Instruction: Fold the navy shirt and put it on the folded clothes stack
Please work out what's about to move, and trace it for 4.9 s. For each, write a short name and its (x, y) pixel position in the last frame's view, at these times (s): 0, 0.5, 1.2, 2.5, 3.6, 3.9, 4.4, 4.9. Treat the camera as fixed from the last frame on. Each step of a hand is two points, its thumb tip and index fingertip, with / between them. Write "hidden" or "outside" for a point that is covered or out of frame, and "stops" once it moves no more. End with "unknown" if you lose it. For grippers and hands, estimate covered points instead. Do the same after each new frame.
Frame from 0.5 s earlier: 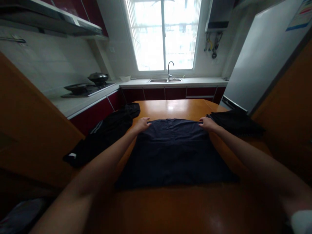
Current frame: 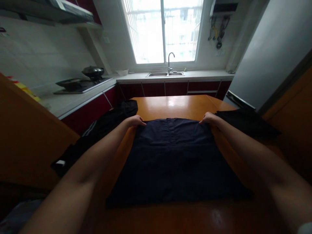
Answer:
navy shirt: (175, 155) (176, 155) (179, 179) (178, 176) (178, 179) stops
left hand: (147, 126)/(143, 124) (147, 122)/(145, 120) (120, 177)/(125, 175) (145, 199)/(147, 199) (152, 158)/(149, 145) (138, 155)/(134, 144) (173, 201)/(177, 176) (185, 222)/(189, 184)
right hand: (196, 124)/(202, 121) (198, 121)/(201, 119) (233, 174)/(229, 176) (205, 193)/(207, 198) (195, 154)/(197, 142) (206, 151)/(210, 140) (186, 194)/(183, 170) (183, 172)/(178, 156)

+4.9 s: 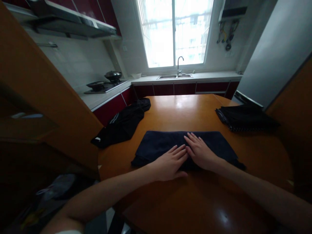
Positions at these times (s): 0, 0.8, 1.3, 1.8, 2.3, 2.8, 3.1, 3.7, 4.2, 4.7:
navy shirt: (183, 147) (183, 147) (183, 147) (183, 146) (184, 147) (186, 149) (172, 152) (164, 147) (159, 150) (159, 152)
left hand: (187, 178)/(191, 154) (174, 145)/(172, 136) (183, 151)/(183, 139) (187, 168)/(195, 155) (188, 183)/(201, 169) (189, 154)/(193, 145) (169, 131)/(175, 127) (157, 137)/(153, 124) (148, 145)/(144, 133) (147, 148)/(148, 141)
right hand: (187, 148)/(184, 138) (185, 147)/(185, 136) (209, 134)/(210, 130) (214, 135)/(214, 132) (216, 137)/(217, 136) (211, 130)/(207, 126) (174, 128)/(176, 123) (177, 121)/(177, 125) (169, 131)/(170, 132) (167, 131)/(169, 132)

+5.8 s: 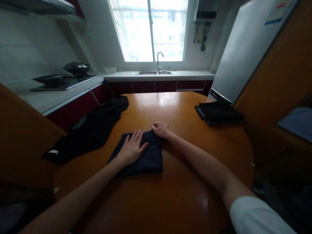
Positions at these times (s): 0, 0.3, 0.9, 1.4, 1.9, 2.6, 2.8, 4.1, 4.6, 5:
navy shirt: (140, 153) (140, 153) (140, 153) (140, 153) (136, 157) (157, 145) (164, 151) (167, 161) (194, 134) (211, 117)
left hand: (147, 144)/(143, 133) (146, 143)/(143, 134) (142, 144)/(141, 134) (142, 144)/(140, 134) (159, 167)/(159, 150) (146, 179)/(156, 163) (135, 167)/(147, 157) (133, 177)/(134, 161) (177, 141)/(177, 138) (196, 121)/(202, 124)
right hand: (153, 127)/(152, 130) (154, 128)/(154, 130) (156, 169)/(146, 154) (160, 177)/(149, 160) (152, 134)/(147, 134) (176, 144)/(178, 146) (176, 174)/(174, 175) (178, 146)/(174, 143) unknown

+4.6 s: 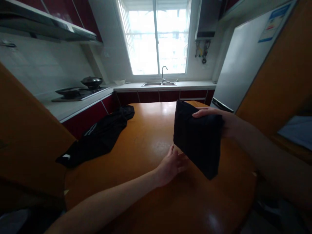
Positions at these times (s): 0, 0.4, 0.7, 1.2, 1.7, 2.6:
navy shirt: (194, 141) (211, 125) (219, 111) (223, 114) (221, 115) (218, 117)
left hand: (177, 148)/(178, 145) (195, 129)/(202, 132) (202, 110)/(194, 107) (212, 108)/(208, 105) (212, 112)/(206, 108) (224, 127)/(227, 120)

